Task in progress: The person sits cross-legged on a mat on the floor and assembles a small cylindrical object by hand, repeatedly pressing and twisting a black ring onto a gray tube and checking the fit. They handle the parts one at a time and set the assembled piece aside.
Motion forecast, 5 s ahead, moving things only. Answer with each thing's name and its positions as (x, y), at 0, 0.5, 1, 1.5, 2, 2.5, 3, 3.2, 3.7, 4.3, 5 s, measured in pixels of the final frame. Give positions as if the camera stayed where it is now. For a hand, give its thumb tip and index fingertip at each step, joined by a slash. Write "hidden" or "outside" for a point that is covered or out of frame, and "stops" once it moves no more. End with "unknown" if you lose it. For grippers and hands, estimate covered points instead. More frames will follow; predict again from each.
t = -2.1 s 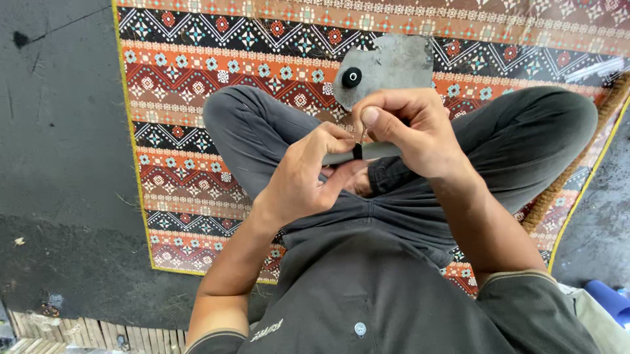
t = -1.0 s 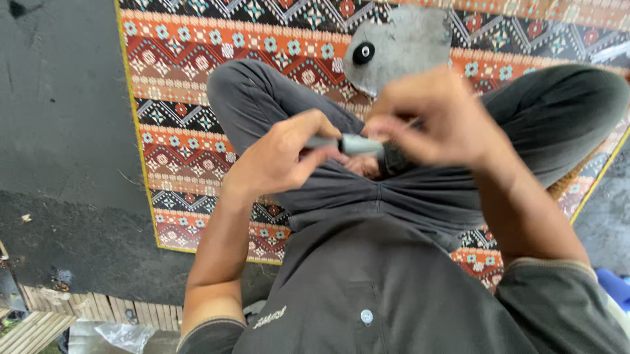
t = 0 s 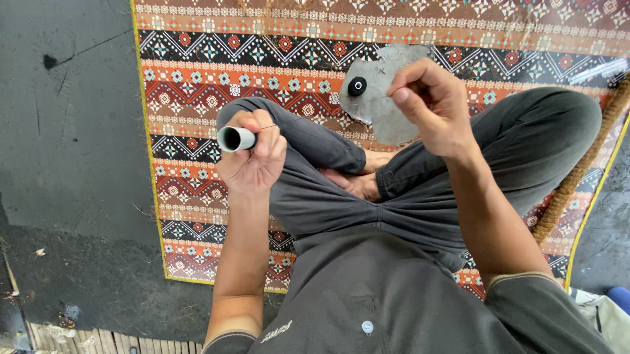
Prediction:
gray tube with black band: (237, 139) (248, 124) (309, 101) (266, 61) (261, 78) (262, 156) (273, 112) (286, 119) (262, 101) (263, 77) (324, 56)
left hand: (236, 150)/(255, 127) (234, 112)/(242, 113) (287, 110)/(306, 93) (247, 82)/(263, 57) (240, 98)/(255, 71) (244, 165)/(263, 146) (258, 127)/(271, 95) (270, 129)/(284, 104) (247, 109)/(267, 87) (250, 105)/(269, 76) (319, 70)/(316, 45)
right hand: (396, 89)/(397, 90) (410, 50)/(409, 45) (341, 104)/(337, 101) (361, 95)/(353, 100) (348, 68)/(336, 30) (300, 169)/(285, 119) (335, 119)/(319, 118) (337, 110)/(328, 115) (362, 108)/(363, 115) (372, 79)/(383, 104) (354, 117)/(346, 107)

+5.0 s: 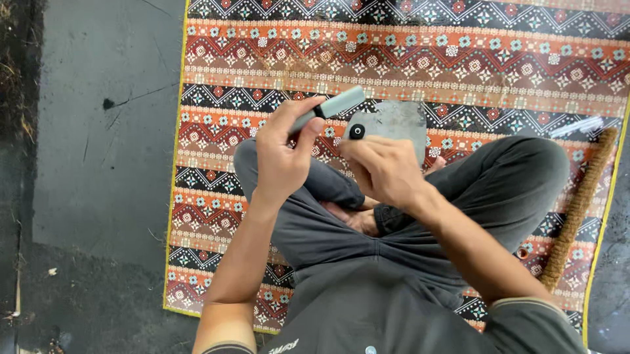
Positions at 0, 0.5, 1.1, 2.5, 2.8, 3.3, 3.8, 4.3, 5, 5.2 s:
gray tube with black band: (326, 109) (336, 147) (335, 194) (313, 165) (316, 170) (330, 214) (272, 113) (346, 192) (338, 195) (315, 159)
left hand: (322, 119)/(321, 101) (330, 158)/(319, 142) (326, 189)/(319, 176) (312, 182)/(306, 173) (317, 185)/(310, 177) (320, 210)/(321, 194) (262, 133)/(265, 112) (335, 199)/(336, 184) (330, 200)/(329, 184) (309, 172)/(305, 160)
right hand: (352, 159)/(344, 150) (354, 159)/(339, 146) (345, 172)/(337, 164) (339, 197)/(333, 191) (336, 201)/(330, 194) (344, 165)/(348, 166) (367, 127)/(362, 135) (357, 135)/(346, 131) (352, 173)/(340, 167) (343, 191)/(334, 187)

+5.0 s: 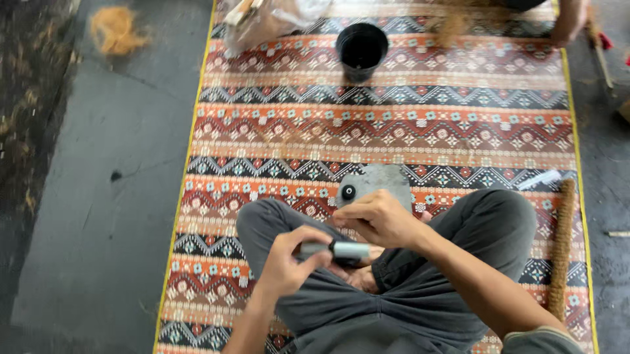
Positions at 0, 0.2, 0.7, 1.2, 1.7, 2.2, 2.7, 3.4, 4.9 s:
gray tube with black band: (335, 250) (312, 218) (335, 241) (346, 261) (331, 240) (351, 260) (284, 210) (311, 207) (335, 242)
left hand: (328, 255)/(326, 241) (307, 230)/(303, 219) (337, 249)/(333, 237) (339, 268)/(335, 252) (326, 250)/(320, 239) (342, 265)/(338, 252) (276, 227)/(284, 210) (309, 217)/(307, 205) (326, 245)/(320, 237)
right hand: (346, 229)/(335, 224) (339, 246)/(331, 243) (346, 226)/(343, 223) (354, 237)/(346, 234) (343, 262)/(342, 256) (353, 225)/(350, 223) (354, 209)/(354, 217) (338, 233)/(331, 226) (347, 234)/(335, 230)

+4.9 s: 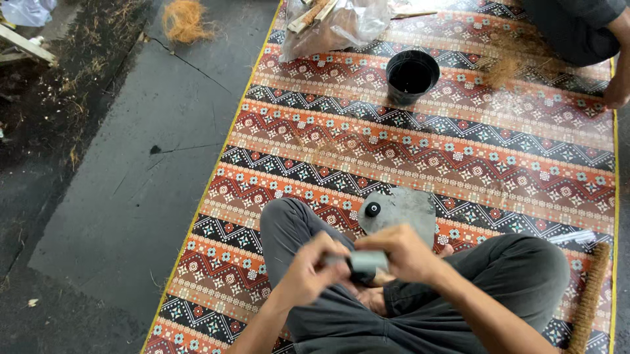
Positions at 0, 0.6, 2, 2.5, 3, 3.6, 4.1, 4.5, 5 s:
gray tube with black band: (356, 262) (356, 273) (335, 243) (352, 231) (345, 237) (333, 235) (347, 281) (345, 271) (326, 288)
left hand: (347, 262)/(343, 253) (346, 274)/(344, 261) (329, 250)/(324, 238) (347, 244)/(339, 230) (343, 253)/(337, 240) (332, 251)/(327, 242) (338, 279)/(335, 267) (333, 266)/(331, 255) (315, 286)/(309, 279)
right hand: (370, 256)/(359, 249) (364, 256)/(356, 250) (350, 276)/(347, 266) (385, 263)/(369, 253) (367, 261)/(355, 252) (356, 276)/(348, 267) (351, 256)/(345, 251) (353, 262)/(345, 251) (340, 305)/(328, 291)

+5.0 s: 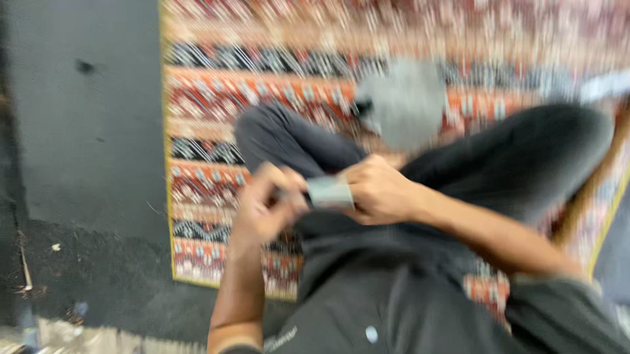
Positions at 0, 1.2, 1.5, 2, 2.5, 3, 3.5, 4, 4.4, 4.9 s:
gray tube with black band: (317, 194) (310, 138) (337, 168) (346, 169) (334, 146) (328, 149) (300, 147) (261, 131) (328, 133) (355, 162)
left hand: (304, 195)/(296, 188) (306, 152)/(300, 137) (332, 177)/(327, 162) (340, 174)/(335, 163) (329, 159)/(325, 149) (328, 159)/(323, 148) (284, 157)/(298, 137) (256, 143)/(257, 126) (322, 144)/(323, 125) (346, 170)/(341, 150)
right hand: (336, 208)/(320, 197) (341, 185)/(340, 179) (353, 145)/(338, 140) (356, 157)/(348, 151) (353, 168)/(350, 165) (350, 163)/(344, 157) (351, 152)/(354, 161) (356, 129)/(347, 123) (346, 133)/(338, 130) (368, 143)/(361, 137)

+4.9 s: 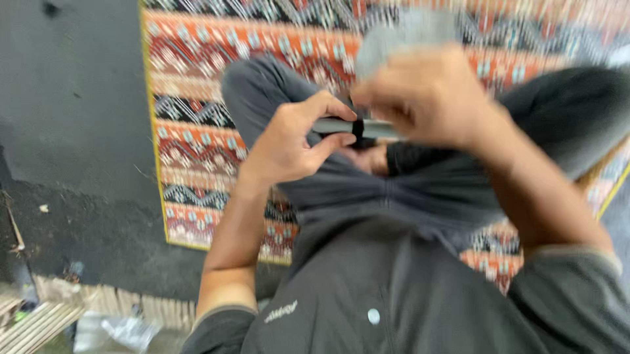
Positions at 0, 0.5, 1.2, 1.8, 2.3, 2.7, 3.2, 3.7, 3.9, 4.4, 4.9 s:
gray tube with black band: (357, 128) (328, 93) (321, 103) (299, 160) (308, 217) (306, 229) (311, 214) (324, 191) (317, 150) (308, 195) (330, 169)
left hand: (347, 136)/(342, 113) (324, 112)/(315, 96) (323, 121)/(314, 106) (301, 174)/(291, 162) (295, 220)/(294, 203) (292, 230)/(293, 211) (303, 216)/(298, 199) (318, 197)/(311, 182) (313, 166)/(305, 153) (300, 199)/(294, 185) (321, 176)/(315, 164)
right hand: (373, 107)/(366, 99) (361, 132)/(354, 126) (356, 124)/(344, 120) (330, 184)/(320, 178) (322, 201)/(314, 194) (316, 199)/(309, 193) (328, 181)/(322, 175) (334, 161)/(329, 157) (341, 183)/(333, 178) (327, 179)/(318, 172) (343, 150)/(336, 145)

